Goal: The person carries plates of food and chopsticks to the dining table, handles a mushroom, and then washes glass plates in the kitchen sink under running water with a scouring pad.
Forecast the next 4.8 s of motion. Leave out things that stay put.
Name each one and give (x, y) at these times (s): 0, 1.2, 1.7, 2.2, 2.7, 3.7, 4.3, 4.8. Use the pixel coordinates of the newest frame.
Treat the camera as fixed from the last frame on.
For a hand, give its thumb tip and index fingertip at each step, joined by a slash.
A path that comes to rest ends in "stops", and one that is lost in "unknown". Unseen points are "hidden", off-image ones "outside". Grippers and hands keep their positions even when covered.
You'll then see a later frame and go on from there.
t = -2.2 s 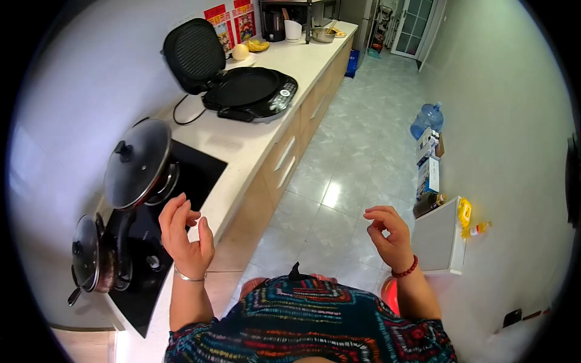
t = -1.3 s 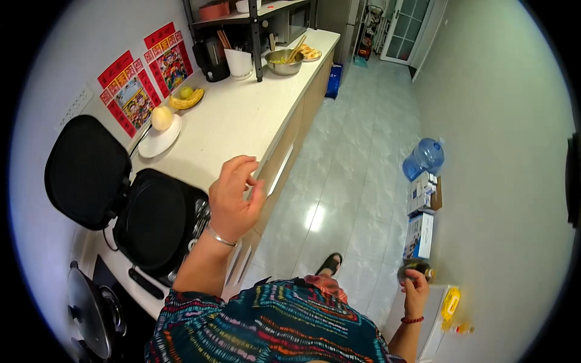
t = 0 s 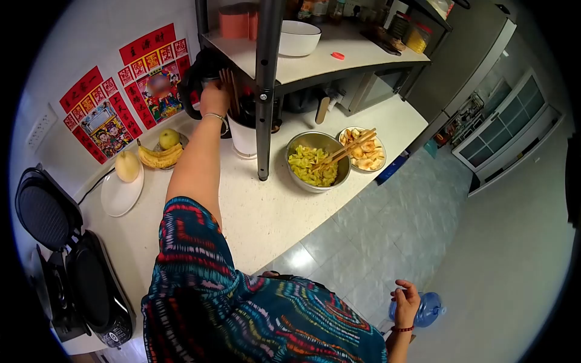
pair of wooden chopsticks: (229, 89) (487, 241) (490, 270) (469, 208) (432, 134) (487, 131) (519, 163) (517, 135)
steel bowl of green vegetables: (318, 162) (318, 162) (318, 162) (318, 162) (398, 119) (461, 117) (501, 141) (502, 121)
plate of fried bread slices: (362, 150) (362, 150) (362, 150) (362, 150) (412, 118) (472, 122) (512, 157) (515, 141)
left hand: (224, 82)/(221, 81) (473, 222)/(471, 218) (471, 264)/(471, 265) (433, 193)/(433, 197) (400, 126)/(401, 133) (466, 127)/(465, 129) (503, 146)/(502, 148) (502, 120)/(501, 122)
right hand: (398, 290)/(400, 282) (470, 253)/(471, 236) (493, 268)/(489, 264) (466, 196)/(465, 194) (423, 125)/(422, 127) (479, 130)/(477, 131) (515, 164)/(514, 163) (517, 144)/(516, 144)

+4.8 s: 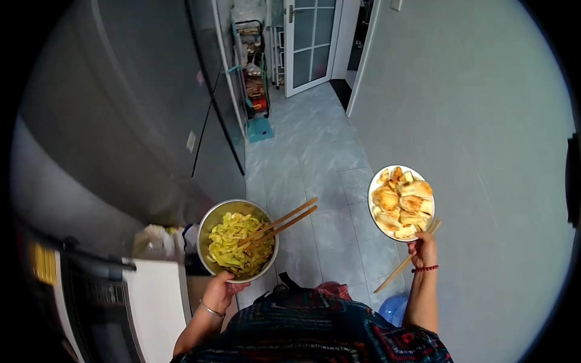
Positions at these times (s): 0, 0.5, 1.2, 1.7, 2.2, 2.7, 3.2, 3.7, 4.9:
pair of wooden chopsticks: (408, 259) (390, 56) (328, 5) outside outside (336, 11) (356, 11) (370, 12) (395, 11)
steel bowl of green vegetables: (238, 241) (313, 50) (295, 7) outside (323, 2) (329, 13) (352, 11) (367, 11) (384, 7)
plate of fried bread slices: (401, 203) (381, 46) (325, 3) outside outside (338, 10) (359, 10) (374, 12) (396, 11)
left hand: (230, 273)/(240, 267) (319, 47)/(321, 53) (296, 4)/(297, 6) outside outside (326, 10)/(327, 11) (349, 8)/(350, 9) (364, 8)/(365, 9) (384, 6)/(384, 7)
right hand: (419, 231)/(414, 233) (391, 50)/(389, 51) (330, 3)/(329, 4) outside outside (338, 10)/(338, 11) (358, 10)/(358, 11) (372, 11)/(372, 12) (396, 11)/(396, 11)

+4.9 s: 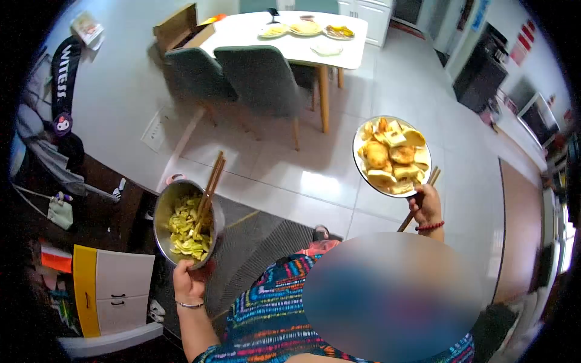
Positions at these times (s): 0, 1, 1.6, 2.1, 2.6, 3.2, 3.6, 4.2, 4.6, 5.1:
pair of wooden chopsticks: (418, 201) (280, 31) (269, 7) (242, 1) (234, 14) (241, 17) (245, 16) (245, 17) stops
steel bowl of green vegetables: (188, 224) (187, 35) (222, 27) (228, 29) stops
plate of fried bread slices: (392, 156) (324, 37) (314, 9) outside (274, 14) (276, 25) (277, 26) (272, 30) (269, 32) (268, 28)
patterned plate of shredded vegetables: (273, 31) (273, 31) (273, 31) (273, 31) (273, 31) (273, 31) (273, 26) (269, 20) stops
left hand: (192, 260)/(196, 245) (174, 30)/(179, 31) (209, 17)/(212, 20) (213, 20)/(214, 22) (214, 19)/(216, 22) (239, 12)/(238, 15) (249, 13)/(253, 15) (250, 11)/(253, 12) (246, 11)/(247, 14) (240, 15)/(239, 17)
right hand: (418, 184)/(414, 185) (285, 21)/(284, 22) outside outside (244, 2)/(244, 4) (248, 10)/(249, 11) (252, 10)/(253, 11) (252, 12)/(253, 14) stops

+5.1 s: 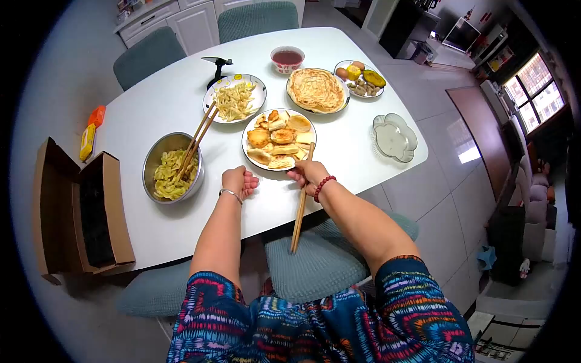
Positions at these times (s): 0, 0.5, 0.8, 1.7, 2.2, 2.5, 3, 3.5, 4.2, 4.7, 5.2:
pair of wooden chopsticks: (302, 200) (352, 137) (330, 82) (300, 55) (293, 57) (295, 57) (290, 57) (295, 57) (298, 51) stops
left hand: (244, 167)/(250, 174) (250, 168)/(255, 174) (259, 163)/(264, 169) (259, 147)/(264, 152) (264, 150)/(269, 156) (266, 150)/(271, 156) (262, 147)/(267, 153) (265, 147)/(269, 152) (268, 166)/(272, 172) (366, 195)/(362, 197) (523, 231)/(521, 229)
right hand: (297, 161)/(294, 164) (364, 117)/(359, 127) (377, 79)/(372, 81) (337, 49)/(331, 51) (336, 49)/(331, 52) (342, 50)/(332, 53) (334, 48)/(322, 56) (340, 47)/(324, 53) (480, 169)/(469, 161) (466, 328)/(465, 324) (489, 328)/(490, 327)

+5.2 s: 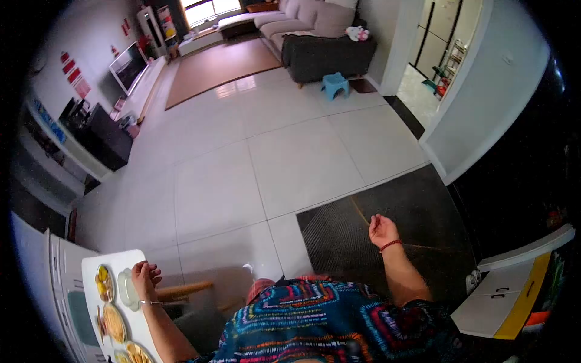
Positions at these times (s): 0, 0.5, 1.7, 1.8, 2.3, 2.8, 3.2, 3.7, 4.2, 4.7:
left hand: (143, 263)/(145, 262) (217, 135)/(216, 137) (344, 55)/(342, 55) (357, 45)/(355, 45) (382, 50)/(381, 50) (402, 43)/(401, 43) (430, 40)/(428, 40) (427, 37)/(426, 38) (412, 23)/(410, 24) (395, 18)/(394, 19)
right hand: (382, 216)/(380, 216) (401, 183)/(399, 183) (425, 88)/(423, 86) (426, 85)/(423, 82) (445, 67)/(444, 66) (448, 64)/(449, 65) (452, 63)/(453, 65) (450, 51)/(450, 52) (439, 48)/(439, 49) (425, 28)/(425, 29)

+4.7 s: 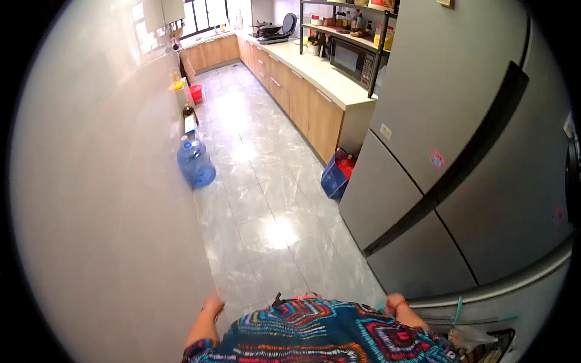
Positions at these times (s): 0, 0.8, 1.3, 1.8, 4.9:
left hand: (223, 308)/(220, 310) (202, 134)/(201, 137) (216, 121)/(214, 122) (218, 87)/(217, 87) unknown
right hand: (386, 304)/(386, 306) (305, 151)/(306, 153) (300, 82)/(300, 83) (281, 57)/(281, 58) unknown

